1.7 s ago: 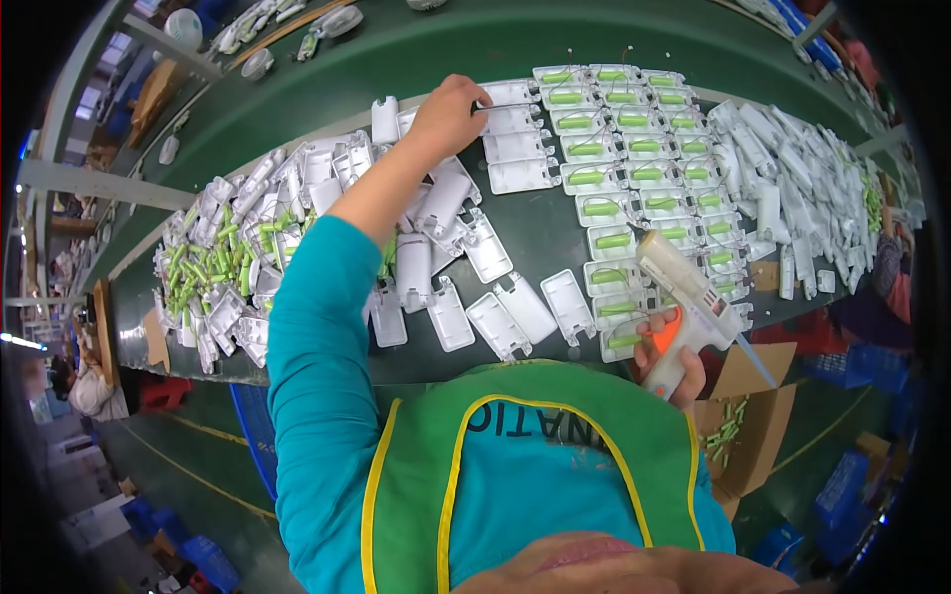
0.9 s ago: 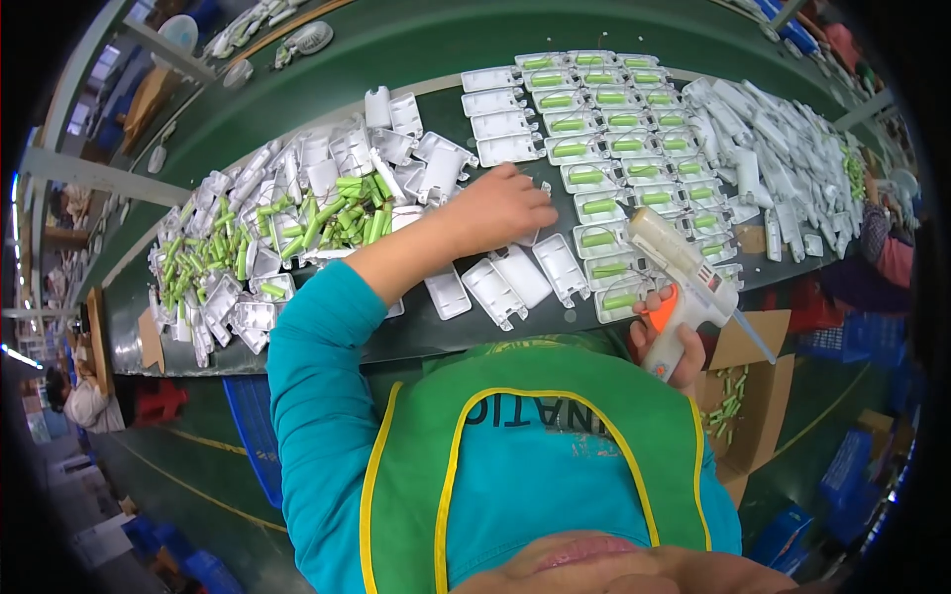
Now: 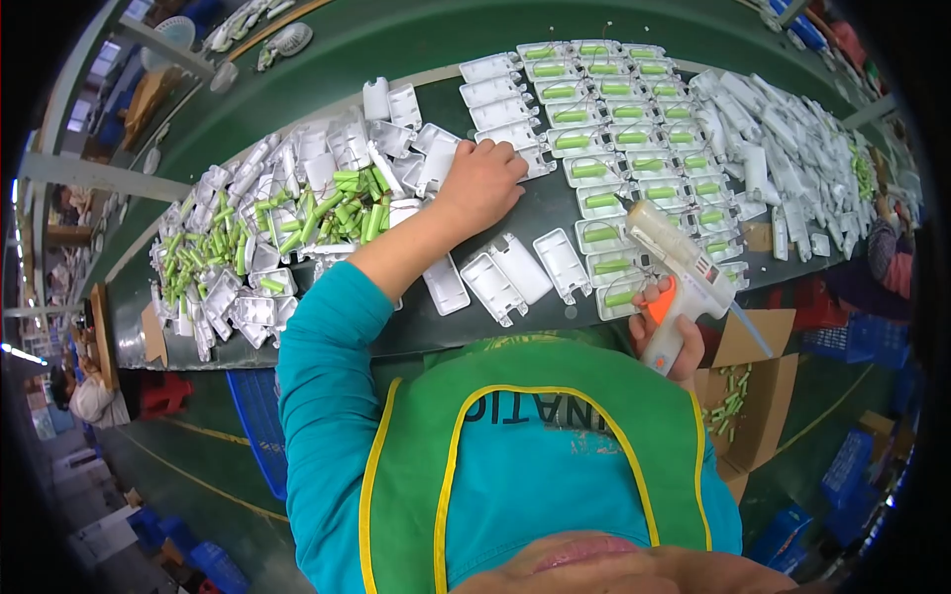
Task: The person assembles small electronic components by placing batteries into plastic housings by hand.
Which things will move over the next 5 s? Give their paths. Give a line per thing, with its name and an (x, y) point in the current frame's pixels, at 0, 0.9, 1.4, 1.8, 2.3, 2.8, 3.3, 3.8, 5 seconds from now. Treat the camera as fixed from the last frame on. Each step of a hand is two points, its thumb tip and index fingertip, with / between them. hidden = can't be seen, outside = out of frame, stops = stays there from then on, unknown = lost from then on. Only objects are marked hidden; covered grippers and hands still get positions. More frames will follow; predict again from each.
hot glue gun with orange trigger: (684, 273) (686, 273) (681, 272) (686, 278) (679, 276) (680, 272) (680, 268) (684, 266) (700, 233)
white plastic housing: (562, 263) (541, 193) (527, 201) stops
white plastic housing: (522, 269) (522, 269) (523, 282) (544, 269) (522, 248) (547, 228) (547, 219) (546, 235) (546, 235)
white plastic housing: (493, 288) (493, 288) (493, 288) (493, 288) (493, 288) (555, 263) (557, 255) (553, 269) (553, 269)
left hand: (515, 192)/(518, 179) (530, 221)/(524, 211) (504, 287)/(543, 265) (517, 268)/(532, 263) (496, 303)/(522, 276) (537, 258)/(541, 241) (538, 246)/(555, 232) (527, 164)/(533, 130) (493, 114)/(501, 88)

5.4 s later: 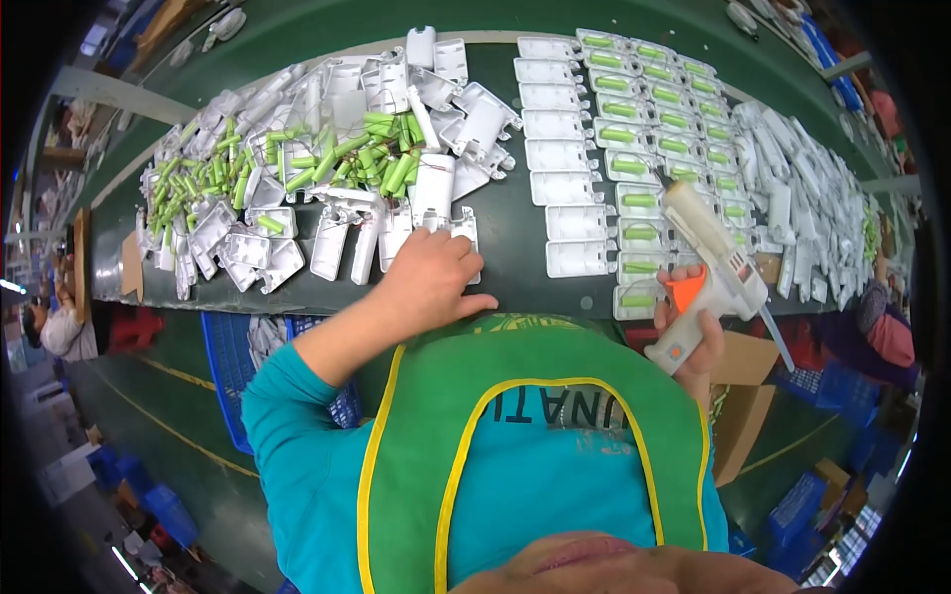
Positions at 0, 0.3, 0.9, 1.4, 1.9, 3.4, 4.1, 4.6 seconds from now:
hot glue gun with orange trigger: (715, 264) (708, 273) (702, 285) (718, 294) (791, 80) (631, 52) stops
white plastic housing: (462, 245) (459, 249) (556, 312) (581, 296) stops
green battery with wires: hidden hidden hidden hidden hidden (536, 20) (545, 50) (548, 52)
left hand: (484, 297)/(467, 276) (468, 291)/(466, 285) (507, 331)/(516, 326) (529, 289)/(547, 283) (399, 191)/(390, 181) (535, 26)/(529, 16) (535, 52)/(533, 47) (537, 52)/(536, 49)
right hand: (708, 314)/(691, 266) (698, 322)/(680, 274) (694, 333)/(677, 285) (705, 338)/(693, 283) (800, 108)/(755, 83) (628, 67)/(616, 76) stops

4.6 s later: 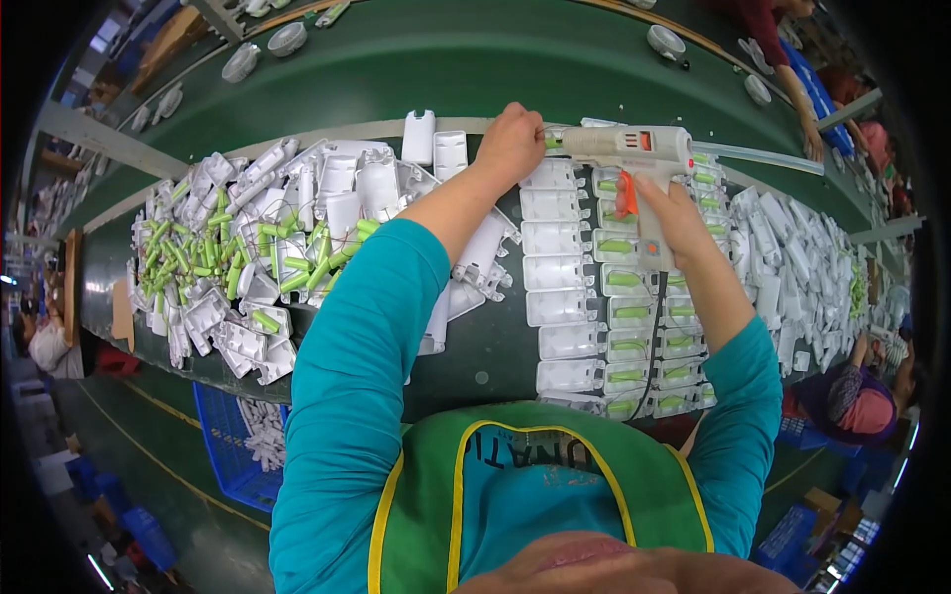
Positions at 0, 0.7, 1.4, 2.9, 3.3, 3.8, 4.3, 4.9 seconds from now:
hot glue gun with orange trigger: (642, 156) (663, 151) (629, 180) (640, 190) (639, 191) (635, 180) (638, 188) (654, 198)
green battery with wires: hidden hidden (333, 160) (544, 172) stops
left hand: (538, 141)/(536, 138) (371, 203)/(372, 196) (343, 173)/(345, 150) (530, 170)/(529, 168) (528, 169)/(526, 168) (529, 168)/(530, 166) (524, 162)/(525, 155) (379, 249)/(396, 234)
right hand: (636, 175)/(621, 186) (672, 172)/(638, 174) (631, 203)/(612, 209) (637, 216)/(620, 217) (639, 220)/(621, 219) (632, 208)/(614, 209) (632, 222)/(618, 224) (666, 234)/(634, 225)

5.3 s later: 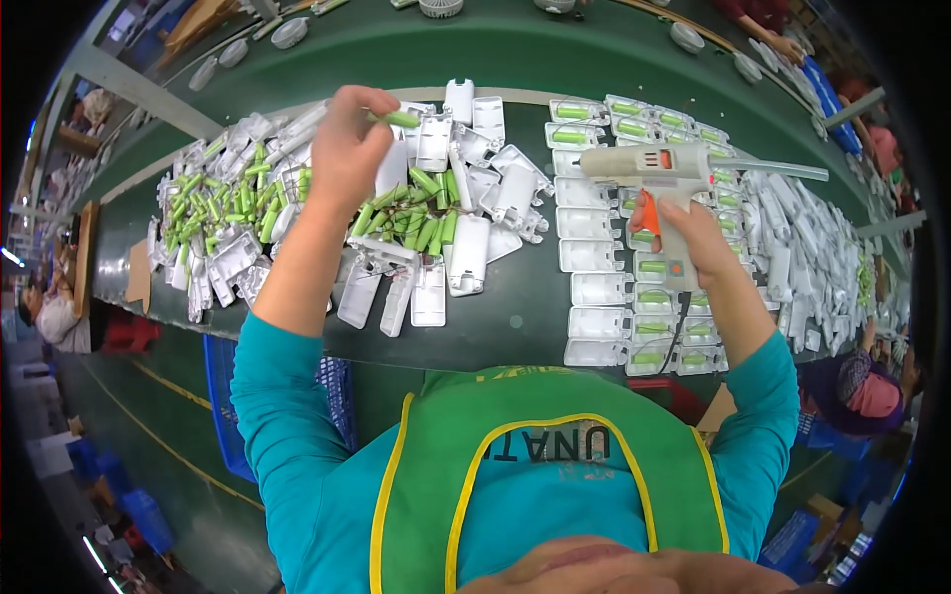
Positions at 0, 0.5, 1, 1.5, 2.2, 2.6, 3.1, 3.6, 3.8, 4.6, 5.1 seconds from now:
hot glue gun with orange trigger: (658, 172) (656, 179) (671, 185) (668, 177) (687, 187) (673, 193) (652, 206) (669, 211) (678, 212) (671, 213) (676, 224)
green battery with wires: (398, 117) (556, 138) (581, 165) stops
green battery with wires: hidden hidden hidden hidden hidden hidden (454, 151) (586, 195) stops
left hand: (391, 125)/(391, 112) (545, 143)/(534, 134) (568, 165)/(569, 158) (568, 162)/(567, 160) (493, 160)/(498, 154) (415, 172)/(427, 170) (454, 159)/(449, 150) (569, 197)/(574, 187) (574, 195)/(576, 189) (572, 190)/(566, 186) (571, 189)/(566, 187)
right hand: (662, 200)/(641, 200) (650, 209)/(640, 210) (672, 211)/(654, 211) (666, 203)/(648, 201) (691, 214)/(665, 207) (679, 225)/(654, 219) (651, 237)/(636, 236) (667, 245)/(651, 243) (678, 243)/(658, 238) (666, 241)/(649, 237) (669, 255)/(657, 252)

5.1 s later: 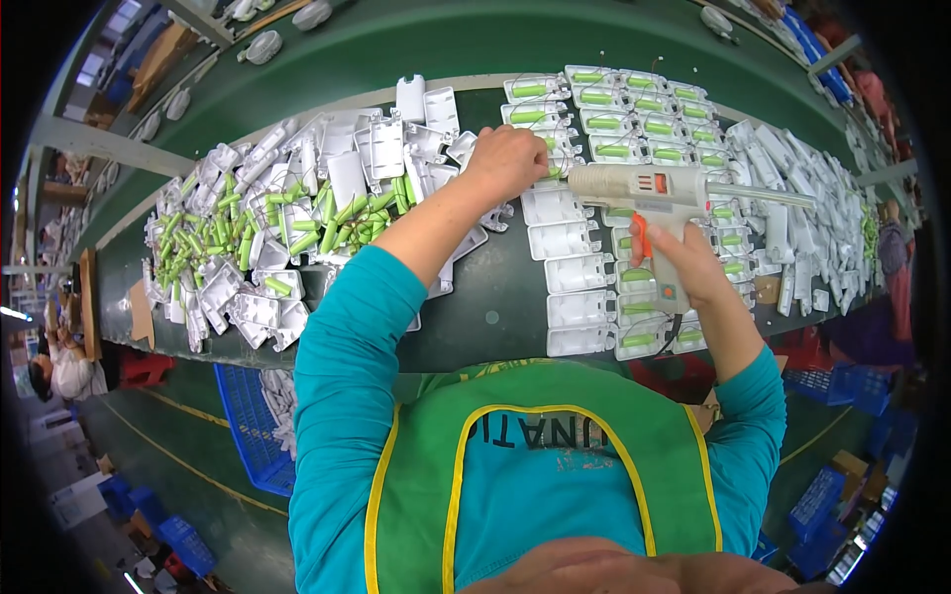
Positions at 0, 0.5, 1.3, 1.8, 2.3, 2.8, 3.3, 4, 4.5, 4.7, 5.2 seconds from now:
hot glue gun with orange trigger: (652, 195) (671, 200) (646, 221) (645, 223) (662, 230) (658, 224) (658, 235) (669, 243) (647, 261) (644, 266) (659, 264)
green battery with wires: hidden hidden (418, 216) (514, 322) (560, 199) (559, 204) stops
green battery with wires: hidden hidden hidden hidden hidden hidden hidden hidden (464, 230) (504, 260) (531, 240)
left hand: (540, 171)/(534, 169) (395, 169)/(395, 168) (408, 183)/(410, 185) (502, 326)/(509, 308) (550, 211)/(548, 201) (541, 205)/(539, 204) (540, 204)/(538, 200) (406, 172)/(418, 169) (457, 240)/(465, 224) (497, 275)/(499, 257) (528, 251)/(535, 227)
right hand: (648, 229)/(636, 227) (678, 233)/(648, 218) (648, 257)/(629, 248) (639, 264)/(632, 256) (661, 272)/(641, 255) (655, 262)/(636, 250) (652, 273)/(638, 265) (679, 284)/(649, 262) (646, 305)/(629, 284) (637, 313)/(627, 290) (657, 309)/(640, 284)

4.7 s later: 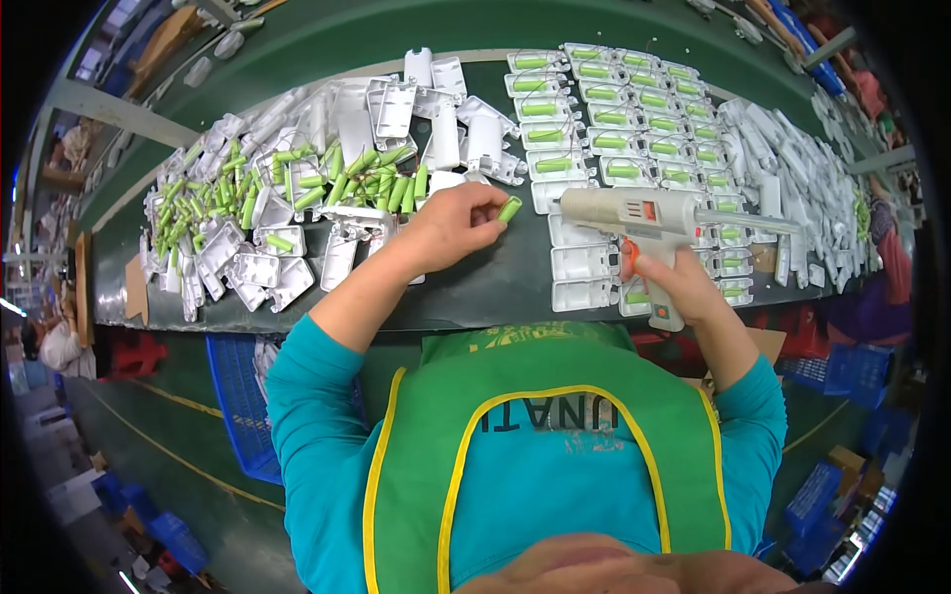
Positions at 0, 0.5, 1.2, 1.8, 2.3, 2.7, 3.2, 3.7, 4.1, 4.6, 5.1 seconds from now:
hot glue gun with orange trigger: (643, 220) (658, 218) (664, 224) (664, 224) (657, 216) (659, 230) (679, 221) (679, 225) (661, 248) (664, 259) (683, 254)
green battery with wires: (508, 211) (531, 193) (547, 190) (560, 197) stops
green battery with wires: hidden hidden hidden hidden hidden hidden hidden (401, 147) (460, 210) (548, 234) (576, 227)
left hand: (501, 228)/(502, 211) (531, 204)/(537, 183) (549, 198)/(546, 185) (551, 202)/(550, 193) (551, 199)/(547, 194) (549, 199)/(546, 191) (407, 166)/(402, 162) (386, 146)/(379, 138) (445, 217)/(445, 204) (533, 243)/(538, 230) (563, 233)/(567, 221)
right hand: (640, 264)/(628, 245) (659, 259)/(641, 240) (667, 265)/(646, 239) (665, 261)/(646, 244) (655, 252)/(638, 239) (656, 268)/(642, 253) (680, 263)/(657, 237) (680, 270)/(657, 246) (660, 291)/(642, 268) (657, 300)/(651, 279) (682, 297)/(664, 267)

